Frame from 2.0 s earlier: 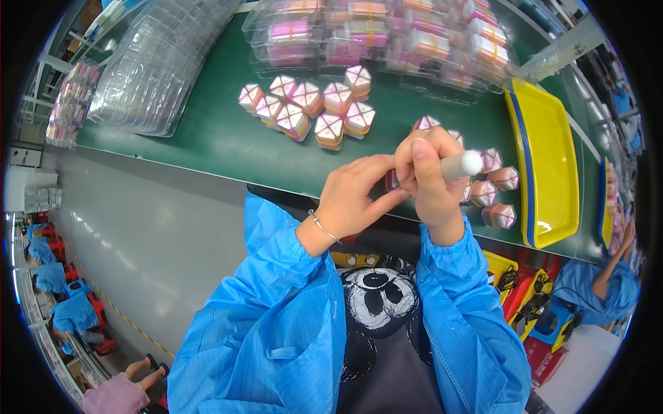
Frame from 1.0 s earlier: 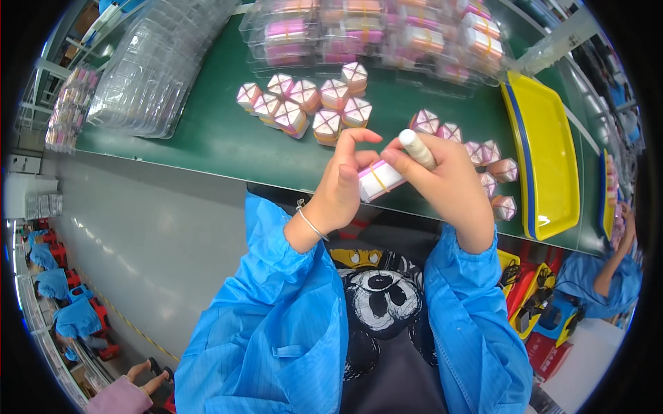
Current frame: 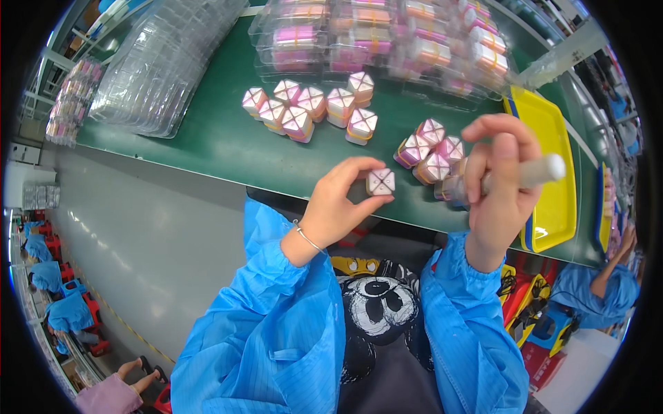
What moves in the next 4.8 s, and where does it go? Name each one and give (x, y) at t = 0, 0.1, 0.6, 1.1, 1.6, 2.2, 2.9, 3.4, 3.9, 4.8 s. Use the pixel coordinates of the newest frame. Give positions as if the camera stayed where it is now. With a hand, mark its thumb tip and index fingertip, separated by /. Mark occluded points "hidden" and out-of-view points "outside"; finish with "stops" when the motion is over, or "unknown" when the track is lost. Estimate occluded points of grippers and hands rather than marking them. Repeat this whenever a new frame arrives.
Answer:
white-handled hand tool: (502, 179) (490, 182) (420, 169) (418, 173) (418, 168) (417, 164) (425, 189) (486, 183) (413, 169) (414, 169)
banded pack of wedge sponges: (380, 183) (385, 182) (376, 187) (375, 190) (375, 187) (382, 194) (404, 172) stops
banded pack of wedge sponges: (362, 125) (362, 125) (362, 125) (362, 125) (362, 125) (362, 125) (367, 129) (380, 186) (373, 187) (371, 188)
left hand: (383, 197)/(377, 164) (388, 200)/(382, 166) (391, 199)/(383, 170) (391, 200)/(382, 173) (391, 199)/(385, 170) (378, 202)/(377, 150) (374, 143)/(359, 108) (390, 200)/(373, 169) (390, 196)/(371, 177) (388, 199)/(379, 165)
right hand: (489, 139)/(474, 121) (496, 145)/(476, 123) (384, 156)/(376, 151) (372, 163)/(379, 171) (380, 154)/(391, 171) (388, 168)/(396, 161) (429, 192)/(408, 164) (478, 146)/(458, 120) (375, 153)/(364, 142) (369, 158)/(368, 162)

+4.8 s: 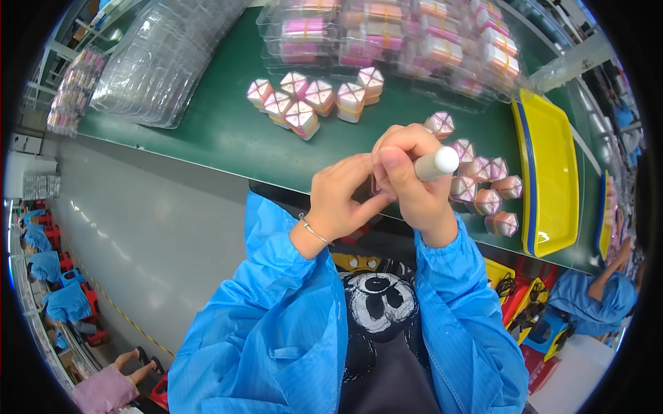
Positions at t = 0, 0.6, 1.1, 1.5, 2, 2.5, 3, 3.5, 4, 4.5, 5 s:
white-handled hand tool: (423, 169) (431, 163) (456, 162) (431, 165) (398, 156) (481, 176) (418, 165) (413, 166) (414, 166) (491, 159) (435, 170)
banded pack of wedge sponges: (377, 185) (381, 184) (371, 182) (384, 174) (390, 160) (396, 147) stops
banded pack of wedge sponges: (350, 101) (350, 101) (350, 101) (350, 101) (367, 143) (381, 179) (374, 185) (373, 187) (371, 188) (373, 183) (393, 180)
left hand: (393, 198)/(385, 163) (396, 202)/(389, 163) (348, 176)/(387, 169) (366, 161)/(365, 132) (365, 123)/(363, 88) (385, 196)/(377, 149) (386, 200)/(375, 167) (388, 200)/(379, 169) (384, 197)/(377, 168) (379, 191)/(384, 160) (346, 137)/(355, 111)
right hand: (377, 156)/(376, 159) (406, 143)/(401, 152) (419, 152)/(414, 148) (396, 175)/(402, 153) (404, 163)/(394, 134) (491, 145)/(465, 111) (377, 155)/(362, 135) (369, 157)/(362, 153) (369, 156)/(368, 161) (458, 136)/(448, 136) (397, 181)/(407, 165)

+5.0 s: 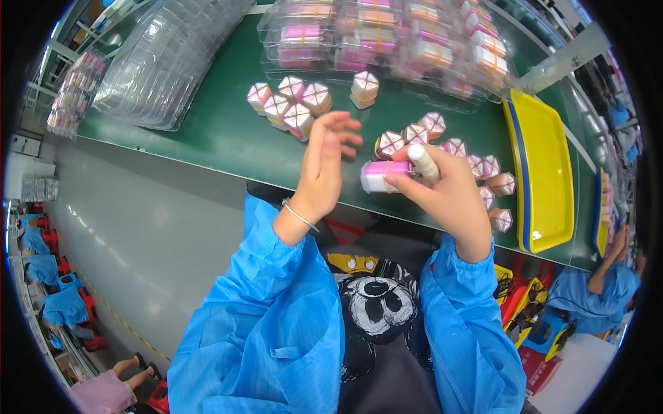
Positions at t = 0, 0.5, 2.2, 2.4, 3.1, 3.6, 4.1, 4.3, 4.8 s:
white-handled hand tool: (427, 168) (391, 171) (382, 138) (428, 134) (420, 167) (446, 192) (472, 156) (400, 128) (377, 141)
banded pack of wedge sponges: (385, 176) hidden hidden hidden hidden (392, 158) stops
banded pack of wedge sponges: (364, 89) (365, 86) (353, 174) (361, 167) (374, 177) (414, 177) stops
banded pack of wedge sponges: (299, 120) (299, 120) (299, 120) (299, 120) (299, 120) (302, 121) (358, 166) (360, 167) (357, 175)
left hand: (341, 137)/(349, 113) (369, 103)/(360, 69) (368, 182)/(363, 164) (373, 187)/(363, 142) (342, 160)/(331, 126) (315, 130)/(295, 106) (364, 183)/(358, 149) (365, 184)/(359, 150) (365, 186)/(361, 159)
right hand: (390, 178)/(399, 164) (395, 176)/(386, 152) (343, 135)/(343, 145) (409, 106)/(399, 109) (385, 180)/(381, 164) (437, 195)/(418, 174) (438, 125)/(420, 91) (360, 111)/(345, 91) (331, 135)/(318, 125)

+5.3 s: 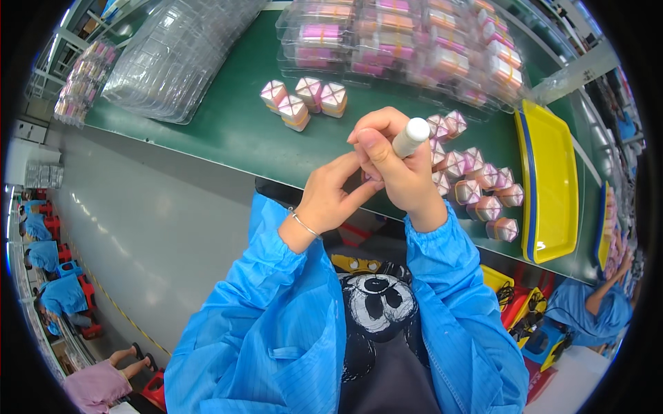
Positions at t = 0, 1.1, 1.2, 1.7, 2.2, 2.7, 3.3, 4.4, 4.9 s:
white-handled hand tool: (401, 145) (398, 145) (406, 143) (417, 118) (389, 96) (427, 90) (395, 133) (456, 137) (374, 137)
banded pack of wedge sponges: (370, 176) (361, 175) (365, 168) (388, 117) (387, 113) (386, 104) stops
banded pack of wedge sponges: (334, 98) (334, 98) (334, 98) (333, 96) (350, 122) (366, 168) (365, 171) (360, 164) (356, 175)
left hand: (378, 186)/(374, 163) (296, 135)/(363, 121) (303, 136)/(361, 118) (339, 111)/(330, 81) (352, 139)/(351, 106) (377, 186)/(364, 152) (377, 184)/(363, 155) (372, 181)/(363, 143) (335, 157)/(353, 129)
right hand: (361, 136)/(353, 136) (369, 149)/(380, 149) (374, 151)/(383, 154) (408, 128)/(401, 102) (387, 106)/(385, 88) (403, 88)/(401, 81) (357, 127)/(344, 125) (439, 98)/(432, 117) (350, 153)/(370, 152)

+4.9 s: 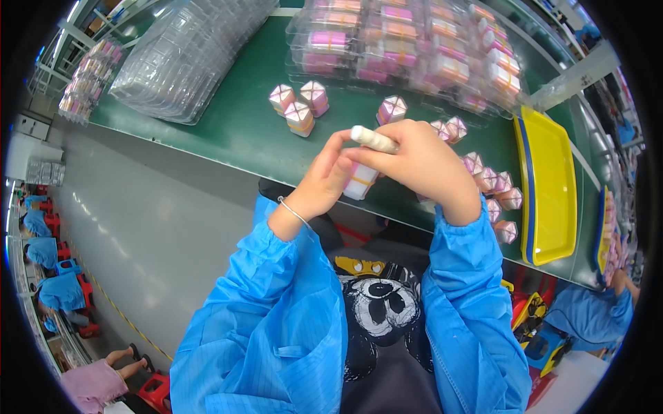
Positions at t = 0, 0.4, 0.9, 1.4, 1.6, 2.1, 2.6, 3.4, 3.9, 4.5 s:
white-handled hand tool: (379, 142) (400, 140) (479, 121) (386, 131) (382, 137) (387, 141) (411, 125) (417, 144) (418, 148) (410, 145)
banded pack of wedge sponges: (362, 178) (383, 146) (380, 124) stops
banded pack of wedge sponges: (299, 118) (301, 117) (363, 167) (364, 170) (363, 174) (359, 175) (366, 164) (375, 158) (388, 152) (390, 150)
banded pack of wedge sponges: (314, 97) (314, 97) (314, 97) (314, 97) (314, 97) (314, 97) (314, 97) (314, 97) (317, 100) (360, 160)
left hand: (343, 160)/(358, 134) (314, 128)/(292, 104) (362, 183)/(361, 149) (365, 187)/(362, 155) (365, 188)/(363, 155) (371, 186)/(364, 162) (370, 177)/(363, 146) (335, 132)/(343, 114) (328, 113)/(320, 88) (365, 176)/(353, 146)
right hand: (357, 156)/(375, 156) (397, 153)/(386, 132) (446, 86)/(426, 79) (350, 125)/(336, 125) (345, 134)/(330, 131) (346, 137)/(356, 153) (384, 107)/(384, 125) (391, 161)/(392, 146) (413, 157)/(394, 133) (415, 154)/(393, 134)

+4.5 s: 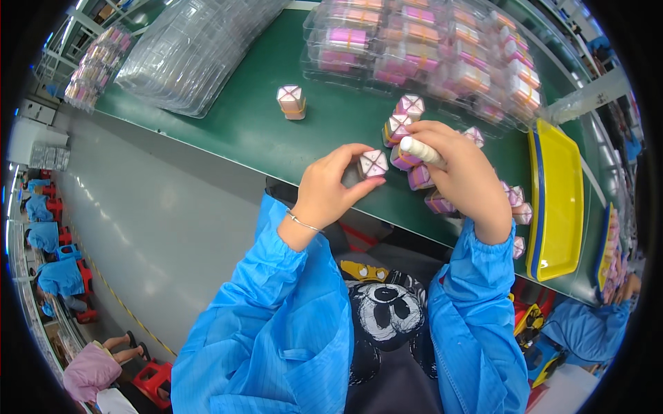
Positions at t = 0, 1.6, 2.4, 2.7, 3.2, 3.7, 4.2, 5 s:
white-handled hand tool: (426, 153) (405, 157) (418, 140) (486, 157) (430, 155) (478, 175) (496, 295) (457, 123)
banded pack of wedge sponges: (373, 165) (371, 177) (374, 178) (359, 175) (369, 170) (411, 163) (460, 219) (403, 142)
banded pack of wedge sponges: (291, 102) (291, 102) (291, 102) (291, 102) (291, 102) (296, 105) (307, 111) (314, 111)
left hand: (377, 181)/(366, 149) (381, 188)/(372, 166) (381, 194)/(373, 161) (351, 178)/(369, 151) (310, 144)/(331, 112) (315, 111)/(295, 86) (327, 118)/(307, 92) (331, 118)/(313, 92)
right hand: (430, 163)/(409, 141) (363, 143)/(357, 146) (395, 122)/(383, 129) (463, 122)/(446, 116) (391, 169)/(390, 152) (441, 173)/(432, 154) (457, 254)/(469, 252) (417, 116)/(423, 135)

